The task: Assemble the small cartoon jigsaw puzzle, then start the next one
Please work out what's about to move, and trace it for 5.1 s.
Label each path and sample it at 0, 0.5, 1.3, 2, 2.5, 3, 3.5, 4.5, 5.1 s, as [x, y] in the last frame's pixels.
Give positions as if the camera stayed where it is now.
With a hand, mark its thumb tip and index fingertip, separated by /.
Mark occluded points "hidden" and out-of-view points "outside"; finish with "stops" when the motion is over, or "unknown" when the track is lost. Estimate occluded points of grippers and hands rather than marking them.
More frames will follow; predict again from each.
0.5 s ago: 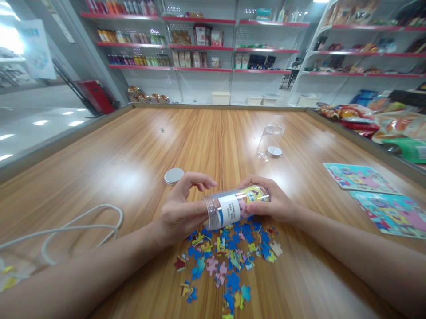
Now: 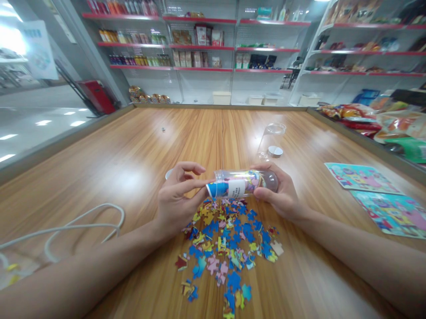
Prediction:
clear plastic jar: [245, 184] [259, 165] [259, 171] [270, 157] [286, 152] [313, 145] stops
clear plastic jar: [271, 142] [271, 142] [271, 142] [271, 142] [271, 142] [271, 142] [271, 142] [271, 142] [252, 159]
blue cartoon picture sheet: [233, 187] [218, 165] [206, 165] [206, 166] [210, 170] [229, 192] [223, 193] stops
left hand: [210, 186]/[212, 184] [201, 172]/[196, 177] [197, 177]/[196, 174] [196, 179]/[195, 172] [202, 179]/[195, 173] [210, 183]/[209, 174] [212, 184]/[211, 179] stops
right hand: [253, 193]/[252, 171] [261, 174]/[272, 158] [259, 179]/[258, 164] [259, 171]/[270, 161] unknown

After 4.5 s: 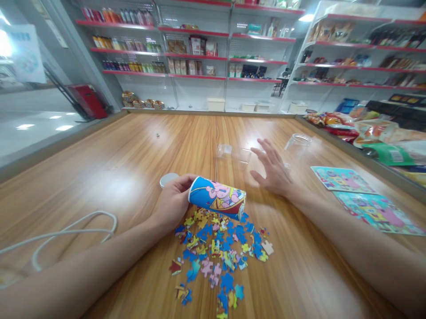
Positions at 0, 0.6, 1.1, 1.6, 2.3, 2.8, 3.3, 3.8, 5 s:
clear plastic jar: [234, 154] [243, 164] [255, 156] [269, 155] [276, 149] [280, 148] stops
blue cartoon picture sheet: [217, 198] [216, 197] [216, 196] [216, 197] [214, 196] [216, 201] [226, 185] [222, 181] [221, 181]
left hand: [206, 190]/[206, 184] [206, 190]/[205, 184] [204, 189]/[203, 184] [204, 189]/[203, 184] [204, 190]/[202, 184] [203, 188]/[200, 181] [200, 183]/[205, 178] [202, 182]/[196, 164] [205, 184]/[205, 183]
right hand: [256, 171]/[253, 151] [248, 176]/[251, 173] [254, 168]/[259, 153] [261, 166]/[279, 160] [257, 170]/[260, 166] [244, 177]/[234, 181] [236, 187]/[225, 172] [244, 179]/[243, 170] [241, 184]/[237, 184]

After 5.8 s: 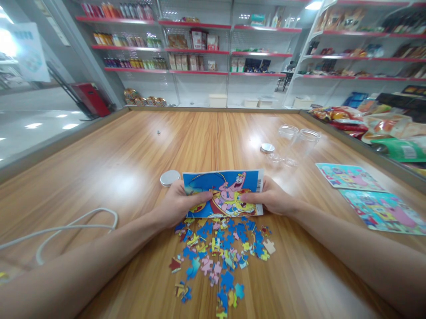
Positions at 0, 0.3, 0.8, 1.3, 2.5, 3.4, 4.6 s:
blue cartoon picture sheet: [222, 194] [223, 193] [229, 179] [228, 182] [227, 166] [222, 168] [221, 170]
left hand: [212, 196]/[216, 185] [212, 194]/[216, 185] [204, 180]/[206, 176] [207, 183]/[209, 188] [203, 183]/[208, 172] [204, 184]/[210, 175] [201, 186]/[208, 176]
right hand: [242, 199]/[234, 188] [240, 194]/[232, 185] [245, 183]/[241, 172] [245, 184]/[242, 182] unknown

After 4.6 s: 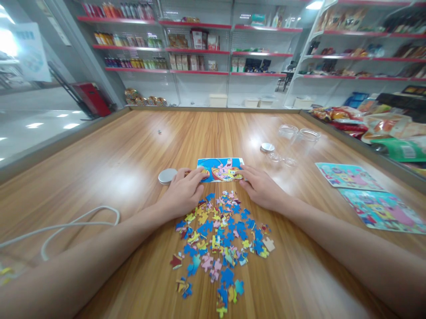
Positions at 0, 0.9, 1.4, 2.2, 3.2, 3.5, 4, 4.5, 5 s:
pile of jigsaw pieces: [220, 239] [220, 239] [220, 239] [220, 239] [220, 239] [220, 239] [220, 239] [216, 220] [209, 209]
pink jigsaw piece: hidden hidden hidden hidden [244, 204] [246, 202] [249, 194] [283, 277] [274, 244]
left hand: [201, 185]/[208, 175] [215, 217]/[231, 212] [217, 222]/[235, 211] [218, 222]/[235, 207] [218, 232]/[233, 217] [219, 233]/[229, 217] [218, 239]/[235, 217] [234, 308]/[261, 284] [230, 303]/[246, 296]
right hand: [242, 181]/[236, 173] [239, 201]/[233, 202] [242, 206]/[242, 208] [247, 211]/[239, 209] [246, 209]/[245, 202] [248, 207]/[250, 203] [246, 205]/[243, 199] [308, 303]/[286, 296] [279, 250]/[267, 245]

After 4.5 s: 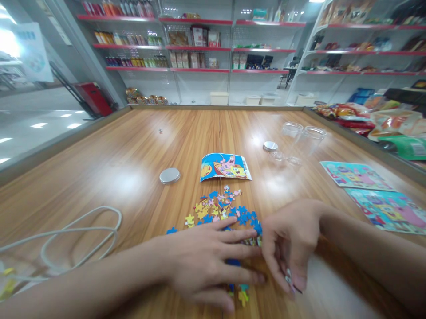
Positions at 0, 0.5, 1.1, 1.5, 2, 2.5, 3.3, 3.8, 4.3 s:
pile of jigsaw pieces: [220, 222] [212, 209] [223, 202] [223, 204] stops
pink jigsaw piece: [290, 282] [280, 247] [233, 286] [228, 271] stops
left hand: [238, 312]/[267, 288] [235, 307]/[251, 299] [230, 224]/[241, 205] [230, 227]/[244, 202] [209, 198]/[215, 185] [211, 199]/[222, 199] [208, 203]/[223, 204] [210, 204]/[223, 204] [213, 207]/[226, 209]
right hand: [319, 311]/[293, 301] [286, 254]/[272, 248] [233, 312]/[237, 290] [232, 272]/[230, 263] [230, 223]/[221, 212] [234, 216]/[239, 222] [242, 210]/[248, 218] [243, 204]/[249, 211] [238, 208]/[241, 211]

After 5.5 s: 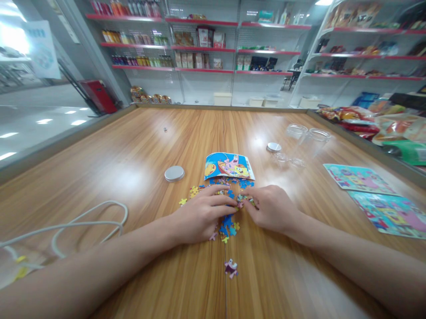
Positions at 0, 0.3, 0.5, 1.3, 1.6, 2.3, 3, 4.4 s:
left hand: [220, 215]/[240, 213] [219, 213]/[239, 211] [223, 212]/[236, 210] [222, 211]/[236, 209] [221, 211]/[236, 209] [207, 190]/[220, 194] [220, 198]/[225, 195] [225, 205]/[234, 195]
right hand: [246, 200]/[243, 198] [247, 198]/[248, 204] [246, 206]/[250, 211] [248, 212]/[257, 217] [248, 211]/[257, 217] [244, 212]/[233, 209] [240, 213]/[235, 211] [231, 214]/[227, 182]

